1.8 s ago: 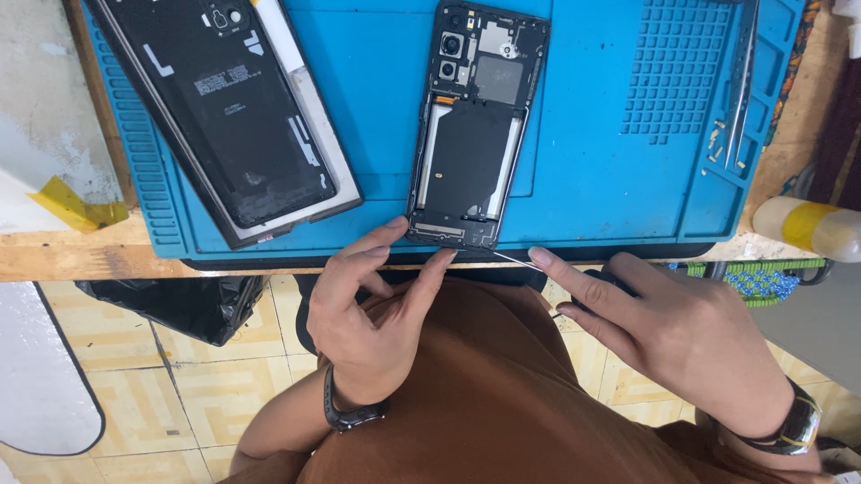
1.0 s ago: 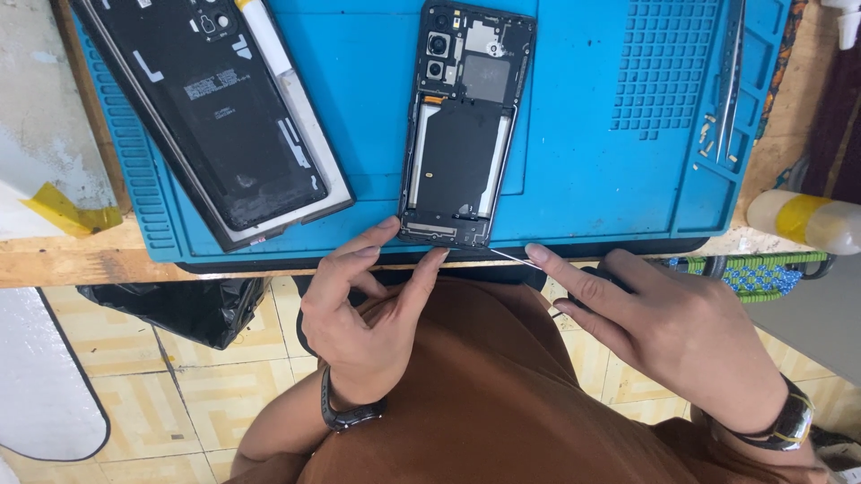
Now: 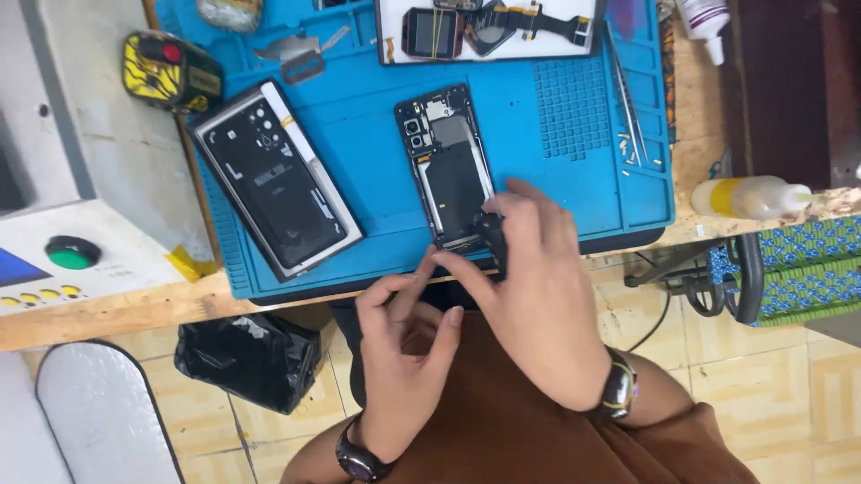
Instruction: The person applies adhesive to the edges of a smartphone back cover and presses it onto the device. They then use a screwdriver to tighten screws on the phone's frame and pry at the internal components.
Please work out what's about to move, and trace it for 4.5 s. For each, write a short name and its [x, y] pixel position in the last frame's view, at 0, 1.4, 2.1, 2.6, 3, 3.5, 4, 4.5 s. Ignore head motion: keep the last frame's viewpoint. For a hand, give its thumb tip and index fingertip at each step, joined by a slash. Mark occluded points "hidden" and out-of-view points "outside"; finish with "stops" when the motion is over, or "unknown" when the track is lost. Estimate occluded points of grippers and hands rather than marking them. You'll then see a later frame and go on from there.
black smartphone with exposed internals: [448, 167] [482, 151] [476, 154] [475, 152] [474, 153] [478, 154] [447, 111] [443, 102]
black-handled screwdriver: [492, 239] [619, 218] [637, 235] [636, 230] [625, 236] [585, 250] [554, 223] [549, 180]
left hand: [455, 314]/[417, 285] [404, 143]/[413, 119] [396, 159]/[406, 132] [394, 157]/[406, 132] [396, 159]/[406, 131] [398, 156]/[408, 138] [380, 159]/[379, 126] [376, 150]/[377, 120]
right hand: [444, 259]/[492, 206] [594, 241]/[604, 166] [628, 275]/[611, 209] [630, 268]/[614, 201] [610, 270]/[602, 203] [563, 270]/[590, 200] [527, 232]/[563, 167] [522, 195]/[545, 119]

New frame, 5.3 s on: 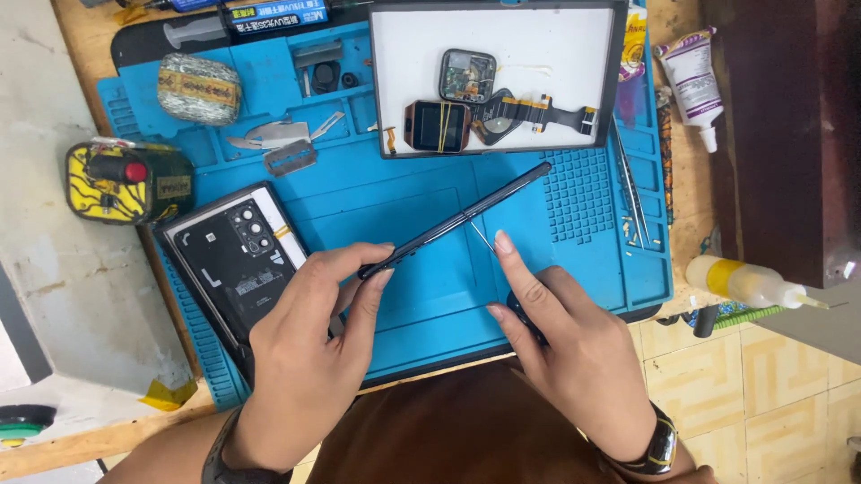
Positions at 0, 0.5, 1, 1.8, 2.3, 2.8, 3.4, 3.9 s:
black smartphone with exposed internals: [457, 219] [451, 225] [452, 231] [451, 232] [447, 234] [446, 234] [436, 236] [432, 237]
black-handled screwdriver: [519, 298] [518, 299] [513, 295] [501, 303] [491, 307] [485, 309] [474, 313] [467, 315]
left hand: [382, 282]/[382, 253] [370, 274]/[372, 248] [375, 273]/[376, 243] [375, 275]/[377, 249] [369, 278]/[374, 250] [369, 280]/[377, 248] [363, 283]/[371, 250] [363, 284]/[369, 251]
right hand: [495, 311]/[503, 244] [495, 311]/[505, 242] [490, 307]/[498, 238] [478, 318]/[481, 249] [468, 320]/[471, 252] [462, 324]/[464, 257] [455, 326]/[451, 263] [449, 325]/[443, 264]

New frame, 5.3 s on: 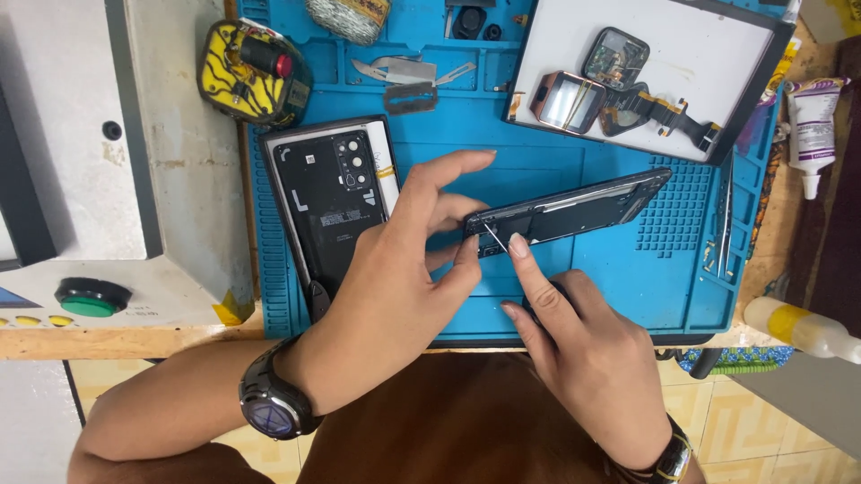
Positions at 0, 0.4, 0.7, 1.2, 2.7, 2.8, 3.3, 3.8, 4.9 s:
black smartphone with exposed internals: [566, 212] [565, 212] [563, 208] [557, 207] [557, 235] stops
black-handled screwdriver: [537, 296] [534, 297] [536, 292] [536, 291] [585, 463] [583, 456] [631, 343] [570, 256] [565, 261]
left hand: [475, 242]/[486, 159] [476, 242]/[488, 159] [475, 240]/[486, 157] [472, 238]/[488, 155] [494, 462]/[504, 448] [482, 452]/[492, 440] [401, 443]/[385, 426] [456, 315]/[438, 329] [459, 312]/[439, 324]
right hand: [506, 309]/[516, 246] [506, 308]/[512, 247] [506, 312]/[511, 250] [502, 314]/[503, 252] outside/[521, 421] outside/[513, 416] [608, 380]/[599, 283] [555, 293]/[529, 217] [547, 294]/[526, 219]

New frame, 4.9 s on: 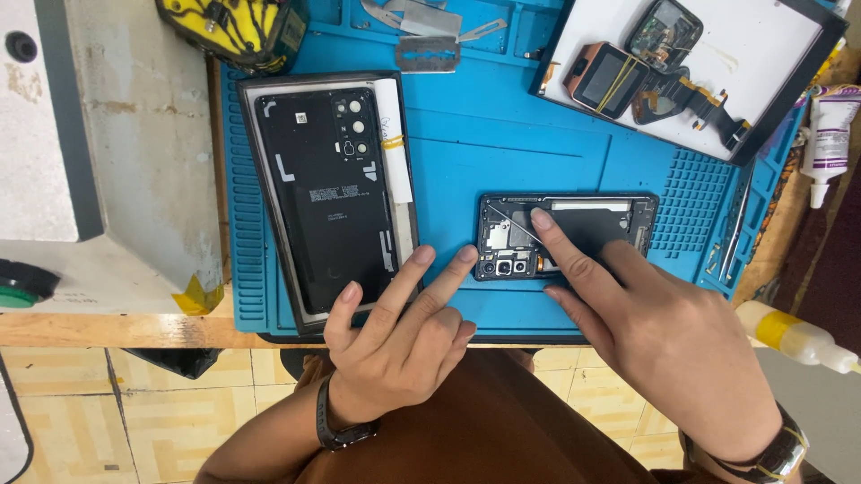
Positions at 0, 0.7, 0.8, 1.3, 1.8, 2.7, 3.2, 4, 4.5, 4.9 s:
black-handled screwdriver: [579, 269] [578, 267] [577, 267] [580, 273] [580, 276] [583, 278] [584, 281] [581, 290] [586, 302] [588, 310]
right hand: [554, 300]/[542, 220] [551, 299]/[543, 218] [551, 299]/[543, 218] [555, 305]/[540, 225] [557, 305]/[540, 230] [565, 313]/[536, 246] [572, 312]/[538, 250] [571, 322]/[534, 264] [575, 331]/[535, 273] [577, 340]/[535, 278]

